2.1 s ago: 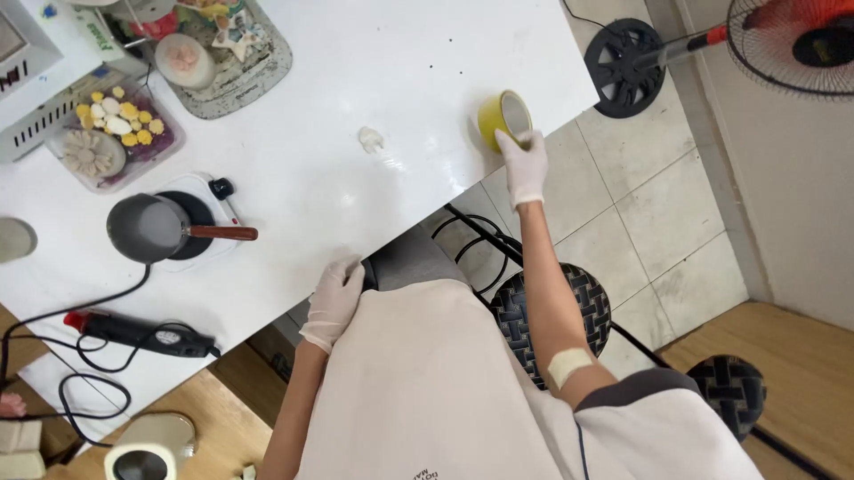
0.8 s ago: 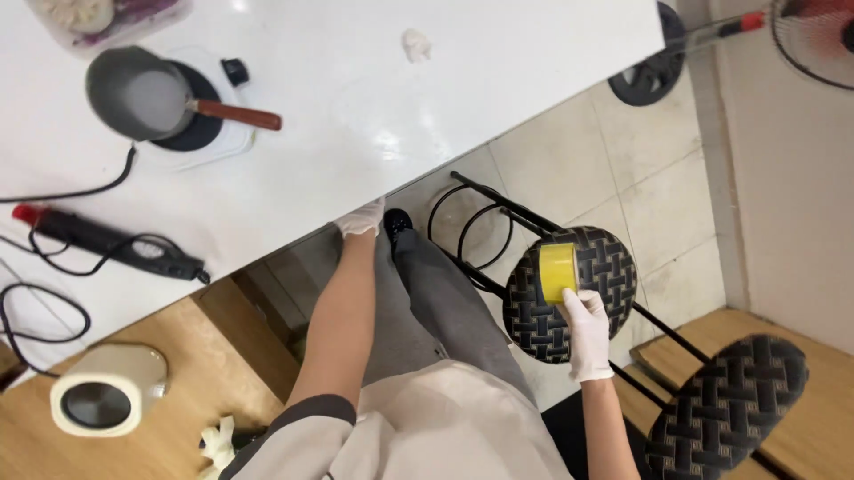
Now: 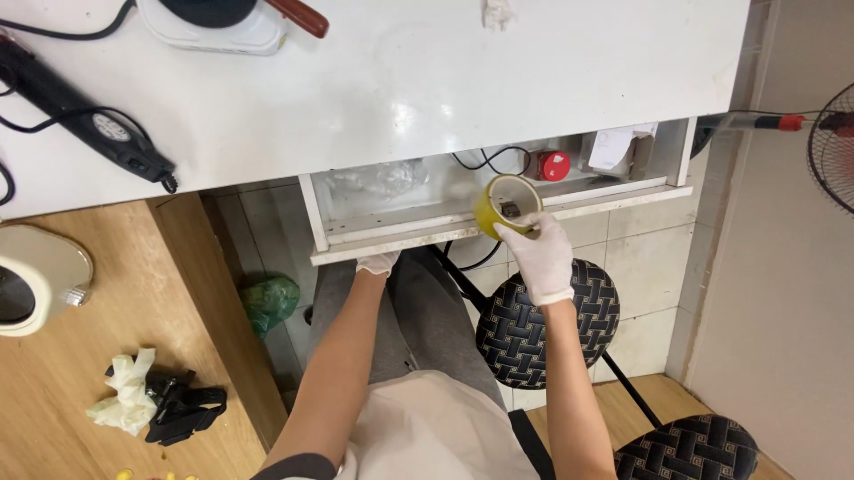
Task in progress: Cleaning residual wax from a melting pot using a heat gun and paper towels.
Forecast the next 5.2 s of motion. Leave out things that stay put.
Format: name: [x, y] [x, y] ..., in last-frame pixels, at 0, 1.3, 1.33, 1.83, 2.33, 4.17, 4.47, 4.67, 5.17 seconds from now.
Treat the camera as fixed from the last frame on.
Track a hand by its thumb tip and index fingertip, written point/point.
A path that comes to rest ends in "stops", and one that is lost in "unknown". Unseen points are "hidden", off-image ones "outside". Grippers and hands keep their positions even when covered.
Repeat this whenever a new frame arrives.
yellow tape roll: [508, 207] [448, 176] [448, 176] [448, 176] hidden hidden hidden hidden hidden
white desk drawer: [500, 200] [528, 174] [524, 173] [514, 177] [526, 181] [506, 247] stops
green plastic trash bag: [270, 301] [270, 301] [270, 301] [270, 301] [270, 301] [270, 301] [289, 283] [313, 249] [310, 236]
left hand: [368, 218]/[378, 206] [386, 237]/[414, 225] [384, 236]/[413, 224] [369, 226]/[400, 208] [350, 331]/[364, 292] [287, 281]/[288, 280] [292, 272]/[295, 270] [316, 254]/[317, 249] [343, 293]/[348, 290]
right hand: [499, 229]/[518, 228] [550, 199]/[588, 204] [550, 195]/[577, 197] [573, 182]/[568, 179] [639, 165]/[601, 163] unknown

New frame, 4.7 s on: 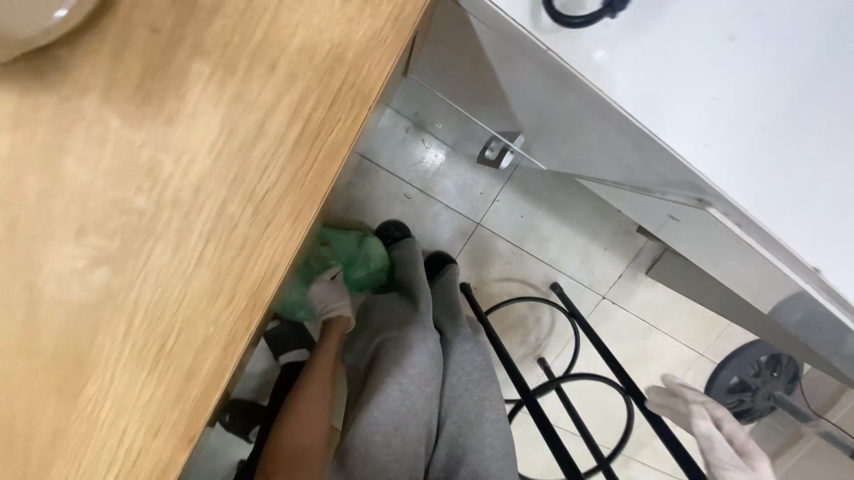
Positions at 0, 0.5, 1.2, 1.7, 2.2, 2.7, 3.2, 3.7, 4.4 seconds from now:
green plastic trash bag: [339, 264] [393, 222] hidden hidden hidden hidden hidden hidden hidden
left hand: [341, 271]/[344, 267] [376, 336]/[381, 334] outside/[336, 479] [351, 374]/[339, 397] [447, 343]/[578, 329] unknown
right hand: [696, 405]/[669, 383] [493, 297]/[498, 291] outside outside outside/[690, 379] [518, 441]/[508, 384] [476, 293]/[477, 276] outside [837, 279]/[776, 215]

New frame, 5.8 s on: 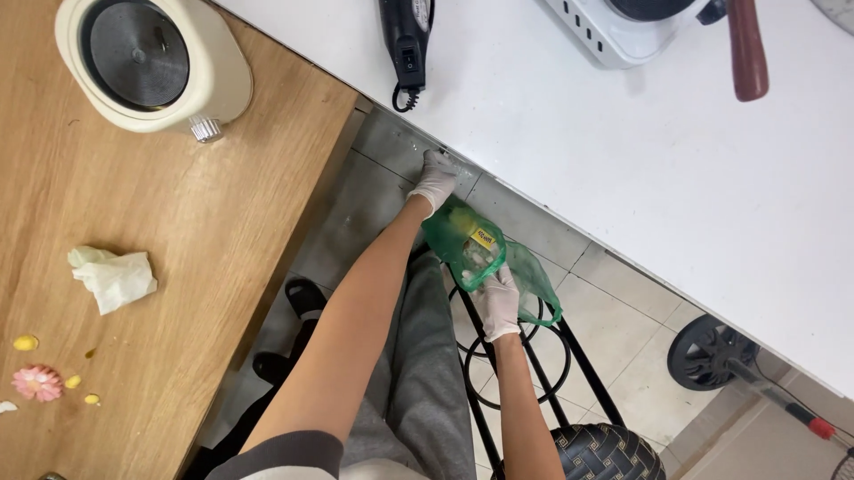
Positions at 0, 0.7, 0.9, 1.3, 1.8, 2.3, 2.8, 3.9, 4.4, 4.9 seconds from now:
green plastic trash bag: [483, 256] [487, 209] [488, 206] [487, 225] [511, 214] [445, 188] [467, 211] [416, 242] stops
white cabinet door: [420, 144] [416, 153] [409, 149] [421, 157] [417, 148] [407, 166] [410, 154] [430, 148] stops
left hand: [453, 174]/[447, 158] [422, 217]/[425, 181] [448, 226]/[423, 175] [446, 231]/[432, 179] [447, 227]/[427, 165] [415, 195]/[417, 171] [449, 173]/[428, 153] [223, 150]/[242, 154] [205, 162]/[240, 147] [223, 156]/[246, 141]
right hand: [483, 268]/[488, 250] [450, 204]/[458, 187] [445, 187]/[469, 172] [502, 246]/[538, 228] [438, 195]/[467, 174] [441, 210]/[449, 197] [487, 279]/[489, 269] [508, 340]/[491, 322] [515, 366]/[500, 349] [526, 374]/[511, 355]

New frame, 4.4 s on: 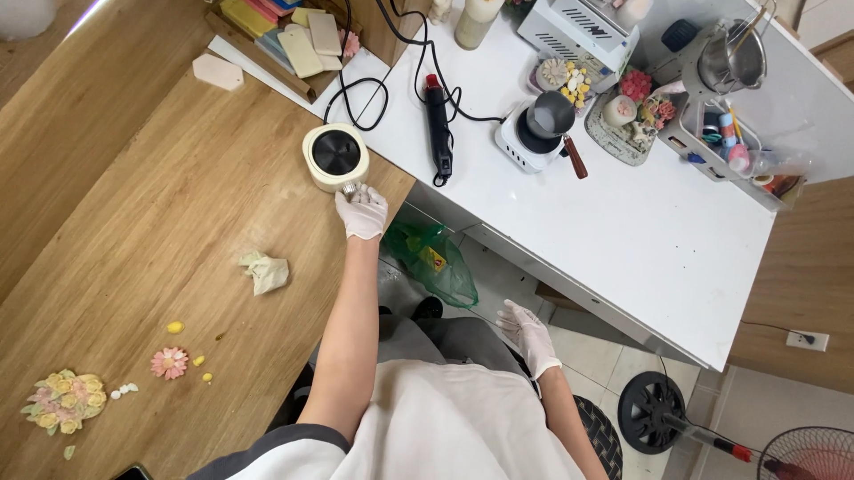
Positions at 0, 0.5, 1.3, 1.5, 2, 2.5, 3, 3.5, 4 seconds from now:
left hand: [336, 191]/[358, 184] [350, 187]/[361, 182] [368, 235]/[384, 240] [378, 252]/[389, 250] [410, 276]/[417, 269] [370, 332]/[374, 317] outside [279, 318]/[223, 302] [439, 158]/[384, 154]
right hand: [516, 306]/[505, 305] [523, 313]/[512, 311] [520, 297]/[508, 296] [516, 273]/[502, 272] [521, 241]/[503, 243] [497, 221]/[479, 227] [474, 234]/[458, 243] [492, 210]/[470, 215] [510, 226]/[515, 228]

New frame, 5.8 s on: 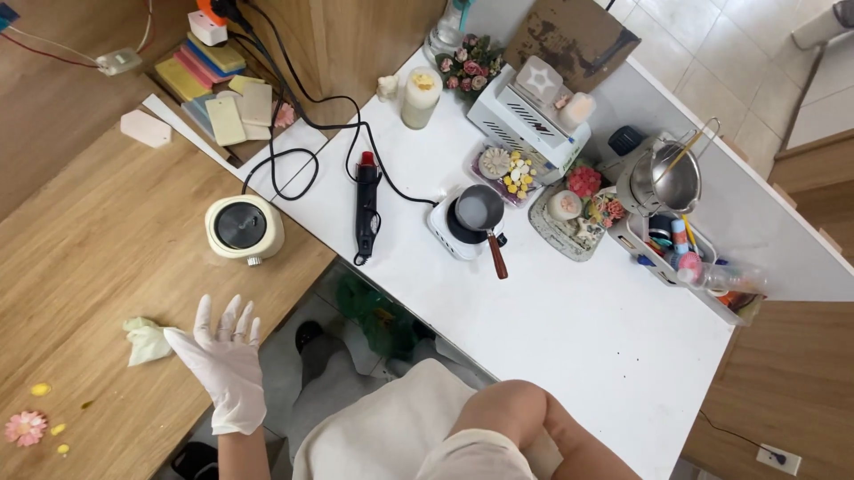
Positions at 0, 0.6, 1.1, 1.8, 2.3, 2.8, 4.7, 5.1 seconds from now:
left hand: [166, 331]/[210, 296] [168, 328]/[208, 300] [148, 339]/[193, 310] [110, 377]/[159, 321] [120, 354]/[137, 304] [164, 316]/[174, 283] [12, 292]/[64, 260] [106, 281]/[136, 263]

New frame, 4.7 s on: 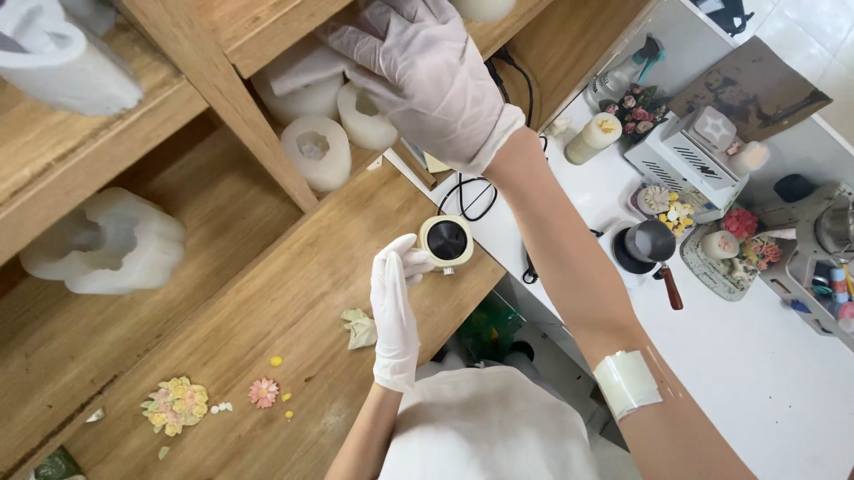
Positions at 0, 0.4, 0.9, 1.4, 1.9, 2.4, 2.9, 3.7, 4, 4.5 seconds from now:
white paper sheet: [310, 67] [347, 48] [347, 48] hidden hidden hidden hidden hidden hidden hidden
tall cream candle with yellow topping: [594, 137] [594, 137] [594, 137] [594, 137] [598, 146] [627, 140] [660, 127] [668, 119] stops
small cream wax figurine: [556, 128] [556, 128] [556, 128] [556, 128] [556, 128] [556, 128] [556, 128] [571, 135] [700, 230] [769, 293]
left hand: [391, 260]/[411, 240] [411, 260]/[426, 249] [513, 270]/[523, 267] [650, 222]/[620, 181] [613, 167]/[579, 141] [630, 159]/[611, 138] [650, 154]/[632, 124] [568, 147]/[560, 146] [703, 235]/[693, 214] [779, 307]/[771, 265]
right hand: [370, 77]/[336, 31] [507, 132]/[489, 80] [741, 175]/[743, 143] [784, 302]/[773, 288] [784, 315]/[777, 303] [762, 314]/[754, 307] [758, 316]/[750, 309] [758, 325]/[748, 317] [739, 282]/[777, 258] [740, 296]/[768, 289]

